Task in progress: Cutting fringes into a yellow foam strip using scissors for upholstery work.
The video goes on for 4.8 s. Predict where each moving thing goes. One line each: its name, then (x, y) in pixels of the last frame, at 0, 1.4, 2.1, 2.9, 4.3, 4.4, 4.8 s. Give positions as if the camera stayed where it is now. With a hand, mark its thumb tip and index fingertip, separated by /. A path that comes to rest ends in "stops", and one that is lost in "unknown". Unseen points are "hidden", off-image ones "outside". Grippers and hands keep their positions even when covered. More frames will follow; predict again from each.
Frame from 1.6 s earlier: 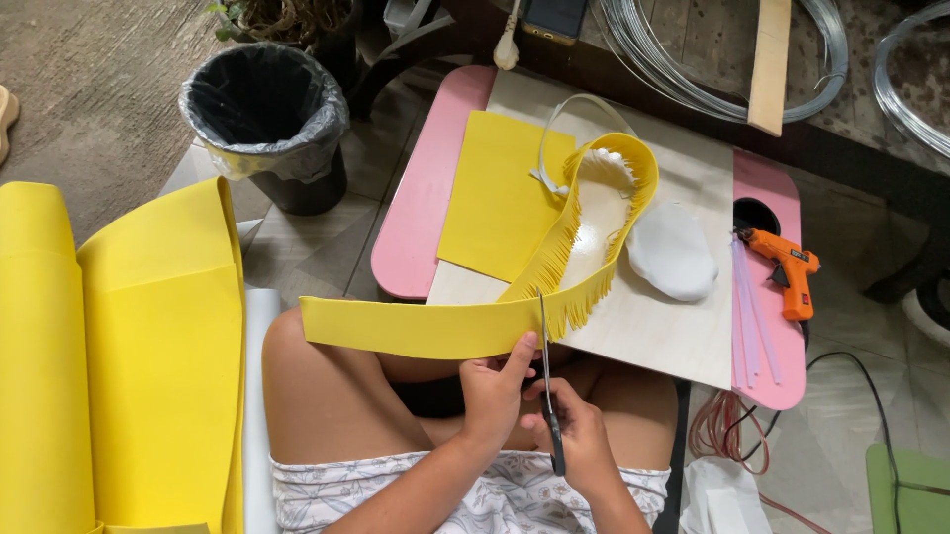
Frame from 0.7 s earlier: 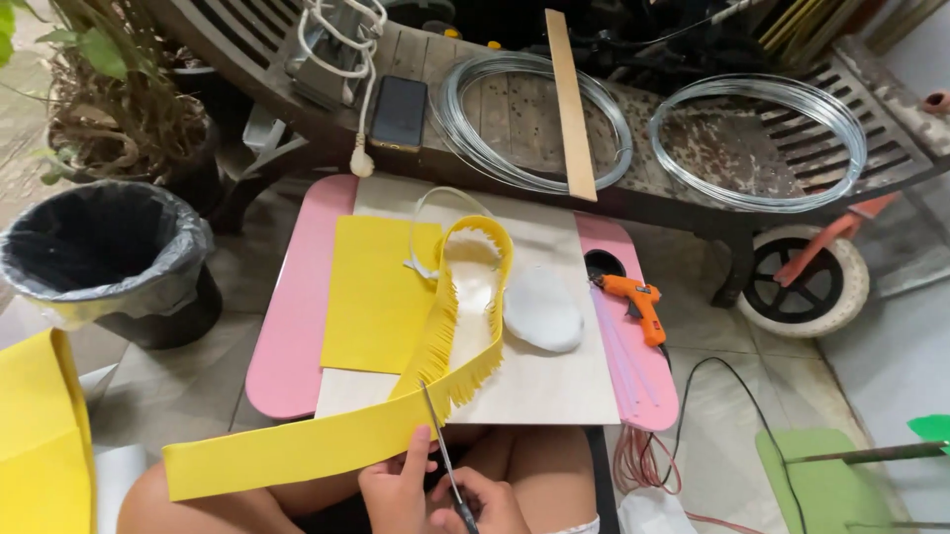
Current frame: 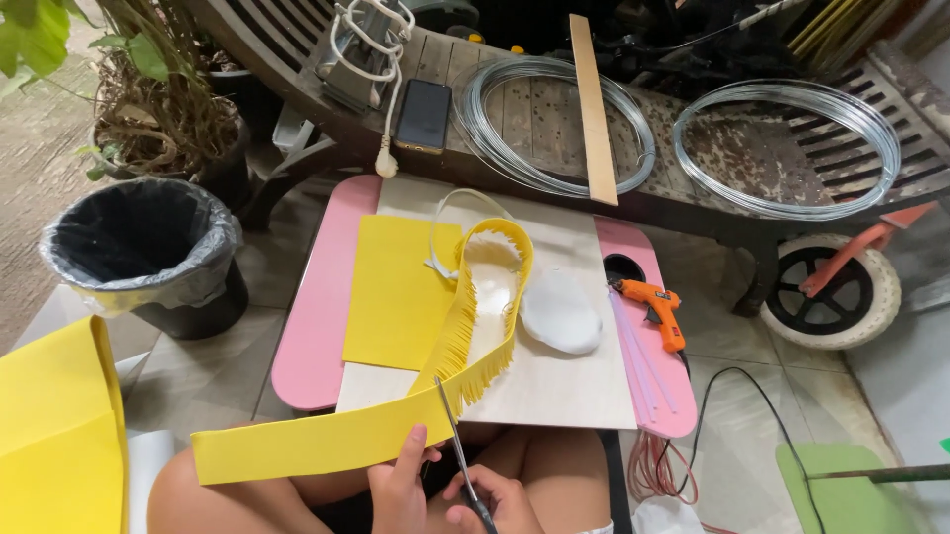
long yellow fringed foam strip: (423, 411) (422, 406) (422, 405) (416, 397) stops
left hand: (419, 433)/(416, 418) (424, 427)/(422, 417) (427, 423)/(425, 415) (420, 413)/(419, 407) stops
right hand: (448, 514)/(454, 499) (449, 511)/(453, 497) (452, 509)/(454, 495) (450, 503)/(450, 484) (439, 499)/(443, 487) (438, 500)/(439, 486) (431, 501)/(441, 481)

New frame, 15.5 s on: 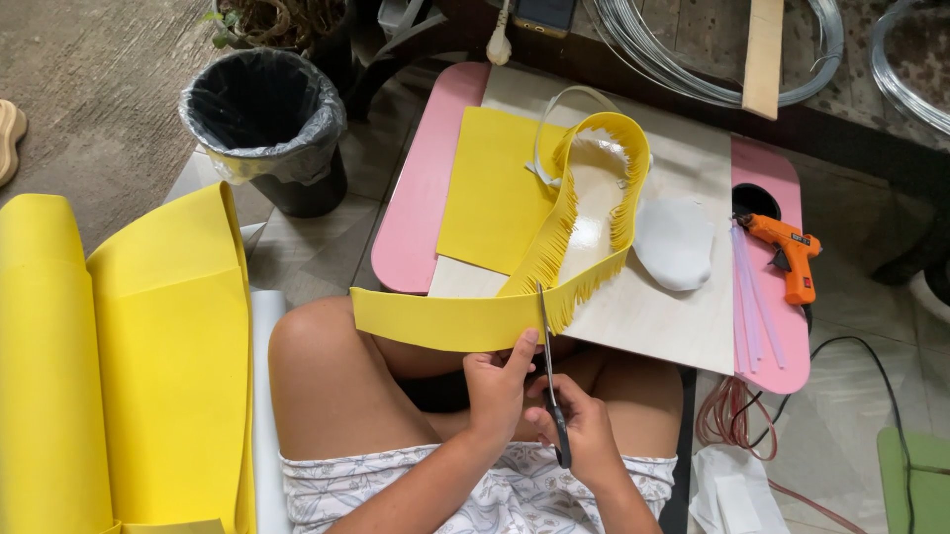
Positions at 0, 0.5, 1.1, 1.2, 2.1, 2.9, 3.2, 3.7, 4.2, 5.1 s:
right hand: (521, 414)/(532, 394) (526, 417)/(533, 391) (530, 417)/(529, 391) (527, 414)/(532, 393) (524, 415)/(533, 399) (529, 411)/(532, 397) (530, 415)/(530, 390) (541, 417)/(529, 389) (530, 412)/(534, 396) (539, 417)/(530, 386)

